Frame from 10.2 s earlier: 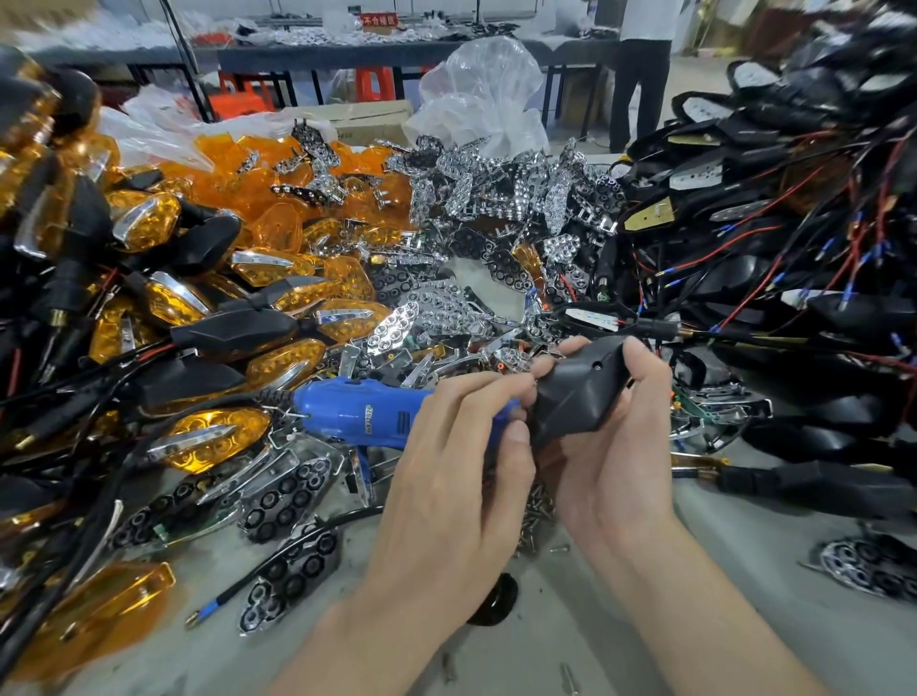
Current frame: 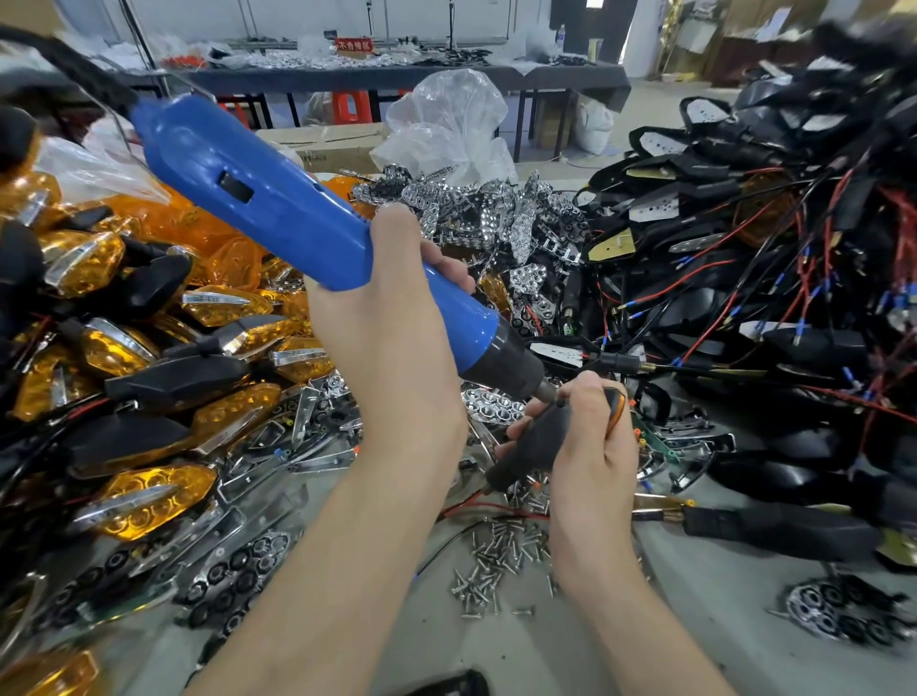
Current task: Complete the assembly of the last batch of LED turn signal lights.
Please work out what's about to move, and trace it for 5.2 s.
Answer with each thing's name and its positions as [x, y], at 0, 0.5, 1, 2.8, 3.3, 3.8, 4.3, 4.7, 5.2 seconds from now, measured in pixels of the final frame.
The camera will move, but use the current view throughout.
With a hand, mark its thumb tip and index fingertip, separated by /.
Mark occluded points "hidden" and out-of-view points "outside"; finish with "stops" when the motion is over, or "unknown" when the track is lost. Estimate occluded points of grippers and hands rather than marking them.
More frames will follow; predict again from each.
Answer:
blue electric screwdriver: hidden hidden [309, 319] [380, 399] stops
black turn signal with amber lens: [552, 431] [551, 431] [599, 420] outside hidden hidden hidden hidden hidden
right hand: [578, 377]/[555, 395] [570, 378]/[551, 398] [631, 365]/[610, 386] [225, 197]/[274, 189] [498, 242]/[509, 233] [526, 286]/[523, 280] [366, 268]/[367, 245] [529, 292]/[536, 269] [611, 284]/[611, 258]

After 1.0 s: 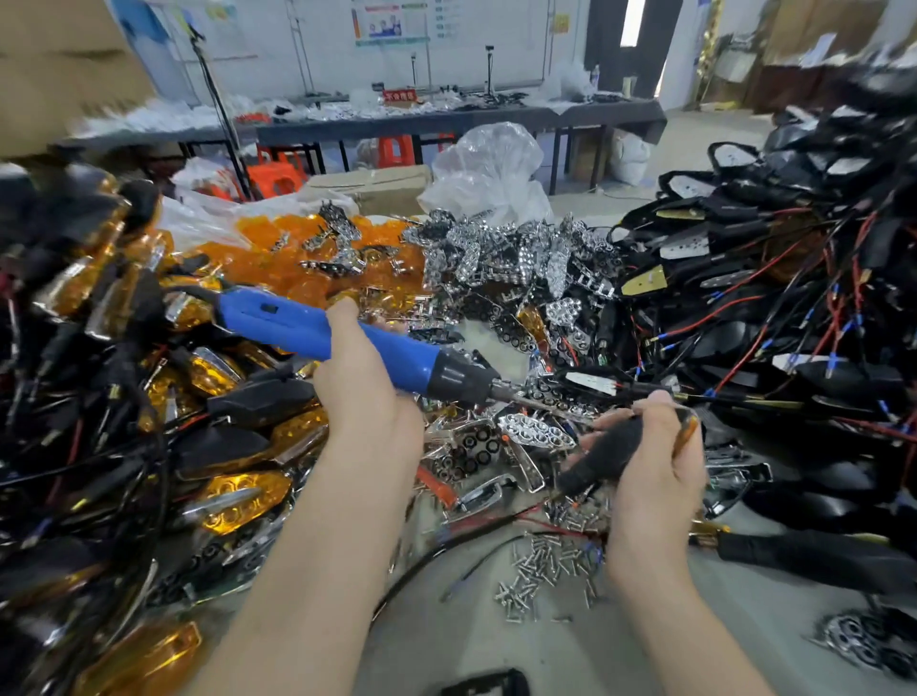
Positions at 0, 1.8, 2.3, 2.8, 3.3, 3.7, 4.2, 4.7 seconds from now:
blue electric screwdriver: [365, 349] [424, 419] stops
black turn signal with amber lens: [625, 443] outside hidden hidden hidden hidden hidden hidden
left hand: [356, 301]/[360, 319] outside [97, 220]/[96, 205] [202, 218]/[193, 163] [304, 297]/[304, 256] [489, 346]/[490, 320] [605, 332]/[593, 335] [631, 280]/[624, 266]
right hand: [654, 393]/[634, 412] [298, 246]/[335, 236] [530, 278]/[540, 270] [556, 318]/[554, 312] [412, 303]/[412, 283] [559, 324]/[565, 303] [637, 317]/[637, 292] [680, 290]/[668, 278]

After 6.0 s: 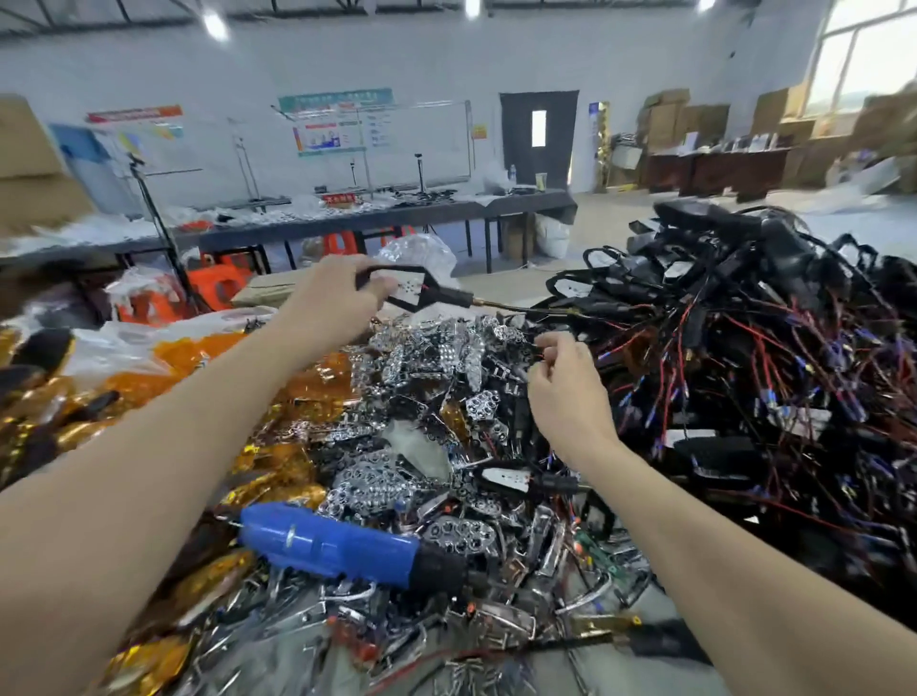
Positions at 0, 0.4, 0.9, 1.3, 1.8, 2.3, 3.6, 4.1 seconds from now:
black housing with white LED board: [411, 290] [261, 264] [374, 228] [489, 500] [489, 527] [472, 538] [471, 540] [482, 533]
left hand: [389, 272]/[385, 290] [247, 219]/[246, 249] [390, 180]/[373, 214] [441, 530]/[428, 469] [393, 589]/[394, 581] [371, 582]/[377, 573] [379, 596]/[383, 583] [356, 593]/[360, 586]
right hand: [542, 361]/[535, 341] [516, 340]/[504, 319] [411, 154]/[361, 172] [494, 471]/[492, 460] [517, 487]/[483, 484] [492, 503]/[485, 507] [498, 504]/[485, 500] [512, 495]/[499, 494]

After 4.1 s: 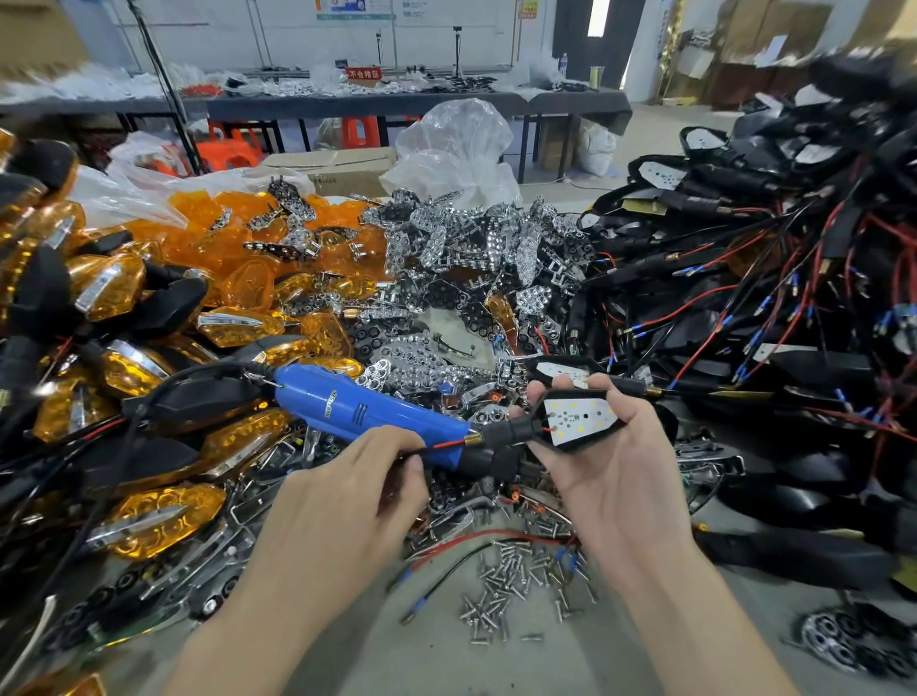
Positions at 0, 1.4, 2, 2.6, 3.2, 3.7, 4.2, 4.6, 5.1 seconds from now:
black housing with white LED board: [567, 419] [551, 418] [556, 418] [554, 416] [555, 422] [553, 423] stops
right hand: [592, 388]/[584, 382] [573, 389]/[554, 377] [581, 390]/[556, 378] [589, 376]/[559, 374] [585, 380]/[560, 382] [571, 373]/[560, 378] [577, 380]/[536, 384] [573, 390]/[541, 383] [576, 391]/[547, 386]

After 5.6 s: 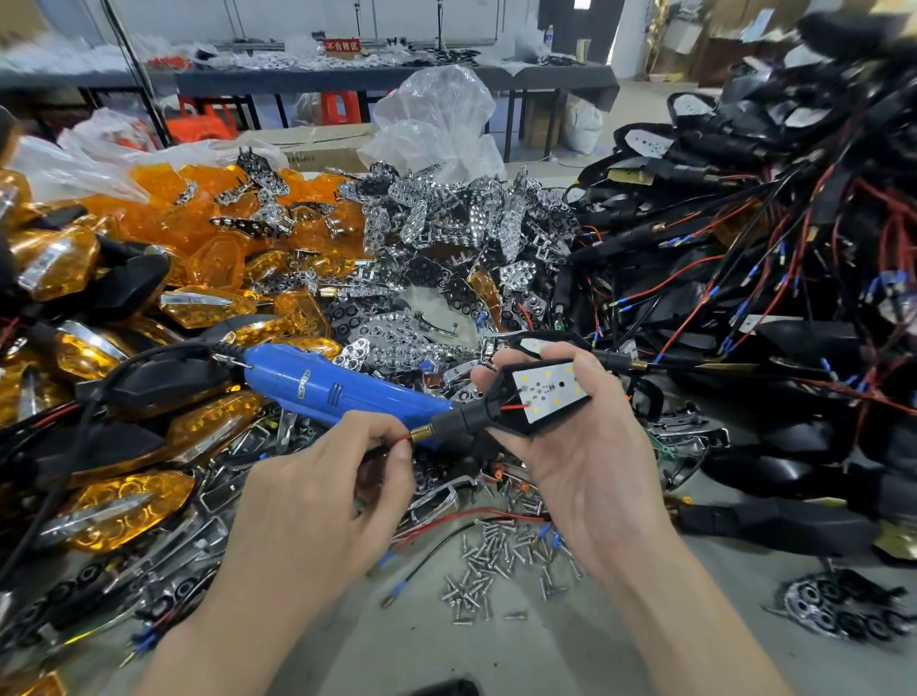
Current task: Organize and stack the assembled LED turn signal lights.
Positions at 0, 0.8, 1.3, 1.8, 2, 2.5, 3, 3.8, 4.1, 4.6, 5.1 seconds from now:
black housing with white LED board: [536, 396] [532, 394] [532, 398] [526, 398] [524, 398] [517, 402] [485, 424] [494, 427] [487, 395] [554, 407] [542, 401]
left hand: [404, 449]/[402, 444] [398, 445]/[397, 445] [400, 447]/[400, 453] [402, 452]/[392, 457] [400, 452]/[390, 457] [406, 449]/[396, 455] [367, 415]/[367, 440] [368, 415]/[376, 434] [355, 412]/[356, 438] [439, 344]/[448, 355] [457, 342]/[445, 334]
right hand: [565, 357]/[534, 350] [531, 382]/[529, 355] [546, 372]/[532, 353] [538, 372]/[532, 357] [540, 375]/[531, 355] [535, 374]/[530, 365] [463, 446]/[460, 421] [470, 432]/[466, 414] [525, 379]/[503, 362] [565, 385]/[555, 367] [561, 377]/[537, 369]

